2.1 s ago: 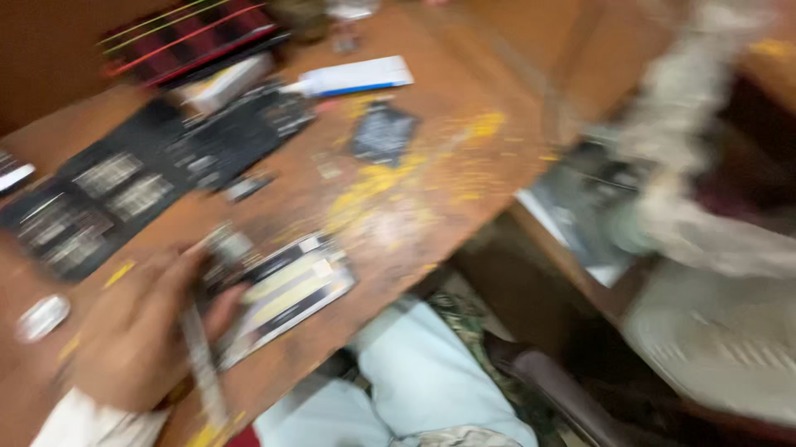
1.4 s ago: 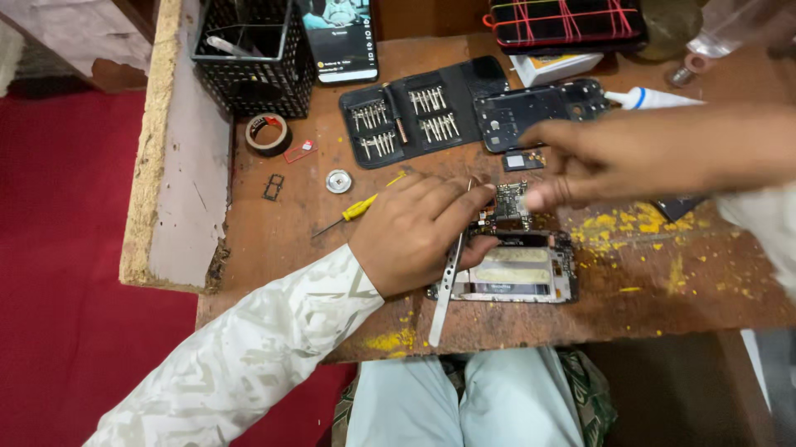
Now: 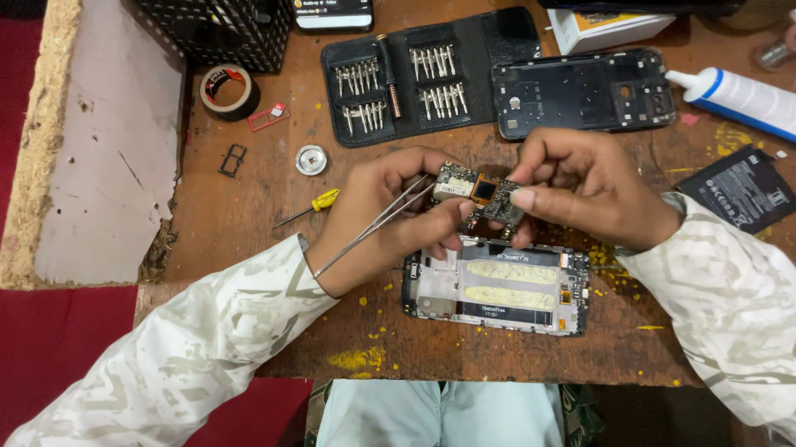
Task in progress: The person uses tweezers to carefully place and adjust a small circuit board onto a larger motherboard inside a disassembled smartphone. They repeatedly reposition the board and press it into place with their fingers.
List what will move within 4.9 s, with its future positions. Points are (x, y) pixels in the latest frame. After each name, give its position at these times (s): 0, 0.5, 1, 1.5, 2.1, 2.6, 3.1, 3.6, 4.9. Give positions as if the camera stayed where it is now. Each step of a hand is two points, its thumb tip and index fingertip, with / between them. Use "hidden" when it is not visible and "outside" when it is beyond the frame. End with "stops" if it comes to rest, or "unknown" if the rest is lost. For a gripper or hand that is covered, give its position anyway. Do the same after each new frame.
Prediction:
small phone circuit board: (479, 195) (494, 198) (495, 202) (506, 254) (506, 283) (509, 287) (505, 284) (513, 278) (526, 255)
metal tweezers: (378, 223) (370, 217) (372, 221) (349, 215) (392, 261) (377, 279) (369, 250) (384, 247) (436, 251)
left hand: (464, 211)/(465, 185) (461, 211)/(472, 211) (463, 224)/(463, 232) (429, 179)/(447, 169) (438, 230)/(452, 208) (429, 299)/(433, 281) (421, 284)/(427, 275) (442, 279)/(448, 266) (444, 305)/(478, 221)
right hand: (522, 199)/(520, 189) (532, 198)/(533, 182) (524, 204)/(521, 181) (524, 251)/(498, 226) (549, 331)/(490, 269) (550, 347)/(500, 273) (548, 334)/(479, 248) (548, 337)/(508, 234) (519, 253)/(559, 214)

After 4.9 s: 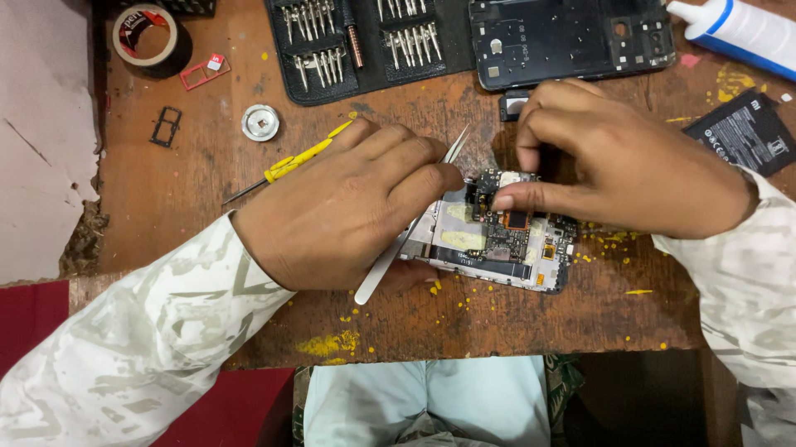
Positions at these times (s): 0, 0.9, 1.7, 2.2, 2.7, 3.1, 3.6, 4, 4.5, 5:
small phone circuit board: (510, 216) (489, 200) (502, 215) (506, 196) (507, 197) (508, 200) (507, 202) (505, 209) stops
metal tweezers: (412, 217) (406, 191) (402, 190) (402, 189) (405, 187) (406, 187) (407, 192) stops
open smartphone chassis: (479, 236) (476, 225) (475, 222) (475, 221) (477, 219) (478, 222) stops
left hand: (424, 276)/(456, 182) (423, 250)/(450, 153) (424, 257)/(448, 145) (424, 255)/(449, 147) (420, 250)/(451, 141) (421, 249)/(452, 143) (422, 252)/(451, 145) stops
right hand: (502, 215)/(545, 169) (545, 222)/(569, 189) (528, 245)/(511, 170) (523, 238)/(548, 167) (546, 245)/(499, 137) (542, 247)/(495, 142) (540, 252)/(488, 141) (542, 257)/(480, 151) stops

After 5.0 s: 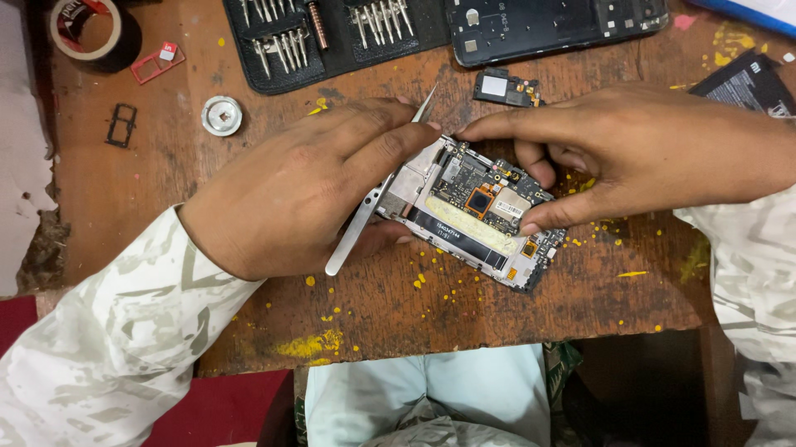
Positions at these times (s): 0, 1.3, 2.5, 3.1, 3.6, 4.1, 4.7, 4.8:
metal tweezers: (381, 184) (378, 187) (377, 186) (378, 185) (378, 185) (378, 185) (358, 201) (329, 237)
left hand: (400, 239)/(427, 130) (395, 241)/(425, 130) (394, 237)/(423, 131) (394, 236)/(424, 130) (391, 237)/(423, 130) (394, 236)/(424, 130) (408, 205)/(414, 142) (400, 196)/(413, 153)
right hand: (527, 238)/(461, 132) (514, 173)/(486, 145) (523, 186)/(492, 149) (526, 186)/(494, 150) (524, 185)/(490, 146) (521, 188)/(489, 145) (538, 244)/(487, 165) (535, 244)/(483, 167)

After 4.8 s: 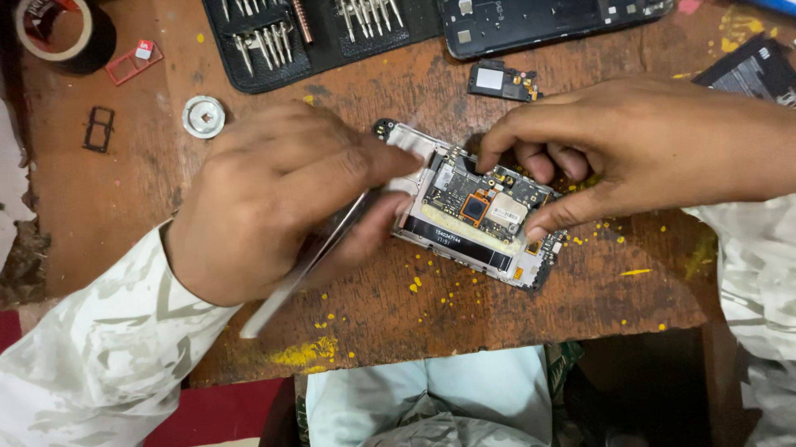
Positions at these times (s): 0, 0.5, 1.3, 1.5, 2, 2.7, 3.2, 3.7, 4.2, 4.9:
small phone circuit board: (486, 201) (486, 205) (487, 203) (487, 204) (485, 203) (485, 189) (459, 182) (464, 152) stops
metal tweezers: (321, 248) (412, 304) (413, 277) (413, 277) (414, 283) (388, 216) (371, 200) (355, 207) stops
left hand: (395, 202)/(408, 158) (451, 274)/(464, 243) (450, 262)/(466, 225) (452, 257)/(467, 222) (443, 270)/(470, 231) (425, 211)/(450, 166) (444, 204)/(438, 131) (443, 190)/(428, 152) (448, 194)/(434, 166) (443, 193)/(430, 160)
right hand: (537, 244)/(483, 164) (534, 247)/(485, 175) (523, 245)/(485, 170) (521, 245)/(481, 169) (522, 244)/(482, 170) (523, 234)/(498, 159) (497, 210)/(465, 159) (493, 171)/(479, 148) (491, 164)/(481, 143) (491, 167)/(479, 141)

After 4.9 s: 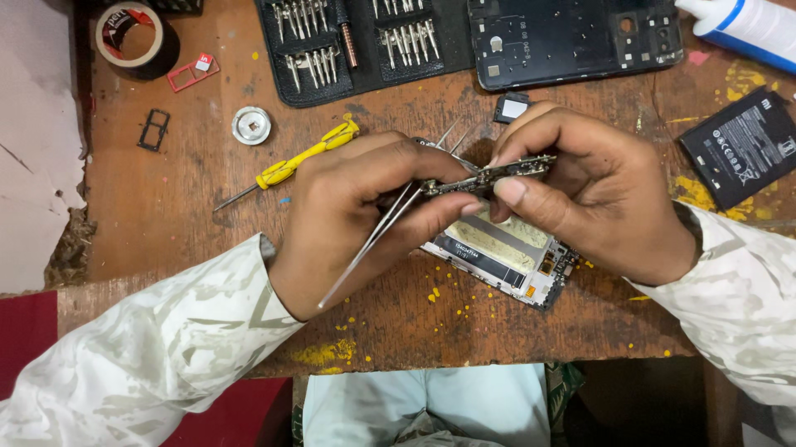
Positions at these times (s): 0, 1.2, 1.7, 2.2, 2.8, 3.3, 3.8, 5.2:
small phone circuit board: (489, 178) (494, 183) (493, 184) (488, 166) (482, 150) (474, 177) (466, 190) (470, 205)
metal tweezers: (389, 219) (395, 228) (392, 229) (377, 216) (353, 182) (353, 189) (349, 188) (352, 197)
left hand: (465, 211)/(456, 180) (470, 222)/(459, 188) (473, 222)/(463, 188) (464, 201)/(454, 164) (441, 177)/(447, 131) (452, 189)/(456, 186) (449, 198)/(447, 201) (448, 218)/(448, 222)
right hand: (510, 190)/(500, 166) (512, 194)/(503, 174) (511, 195)/(500, 174) (507, 192)/(501, 140) (519, 190)/(537, 93) (518, 223)/(525, 131) (513, 237)/(506, 145) (520, 260)/(511, 177)

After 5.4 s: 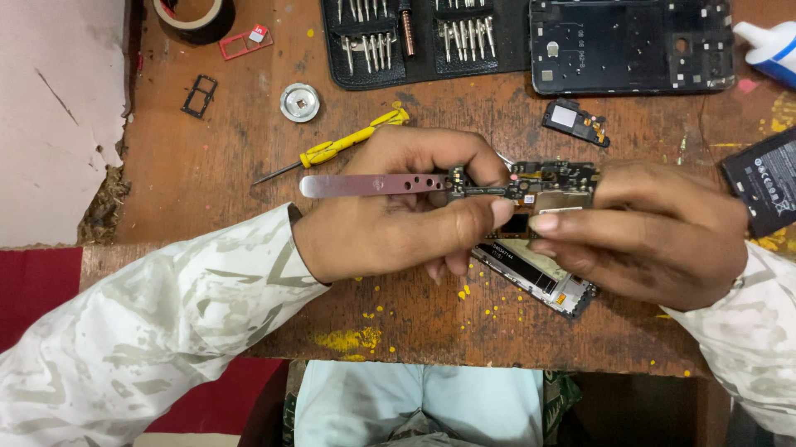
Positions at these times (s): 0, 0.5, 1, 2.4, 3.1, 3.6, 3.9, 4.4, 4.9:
small phone circuit board: (525, 199) (515, 212) (510, 209) (528, 230) (531, 224) (532, 220) (528, 223) (555, 177) (552, 177)
metal tweezers: (402, 184) (401, 187) (406, 196) (433, 248) (424, 235) (413, 205) (404, 202) (407, 179) (411, 185)
left hand: (503, 214)/(497, 221) (504, 220)/(492, 232) (510, 229)/(479, 231) (511, 258)/(518, 227) (520, 267)/(510, 239) (527, 247)/(508, 245) (518, 245)/(506, 249) (499, 207)/(524, 133) (496, 204)/(521, 127)
right hand: (552, 260)/(552, 219) (540, 261)/(583, 169) (538, 265)/(564, 167) (549, 241)/(552, 217) (563, 241)/(563, 181) (551, 267)/(564, 167) (546, 279)/(564, 178) (563, 237)/(602, 115) (570, 224)/(616, 108)

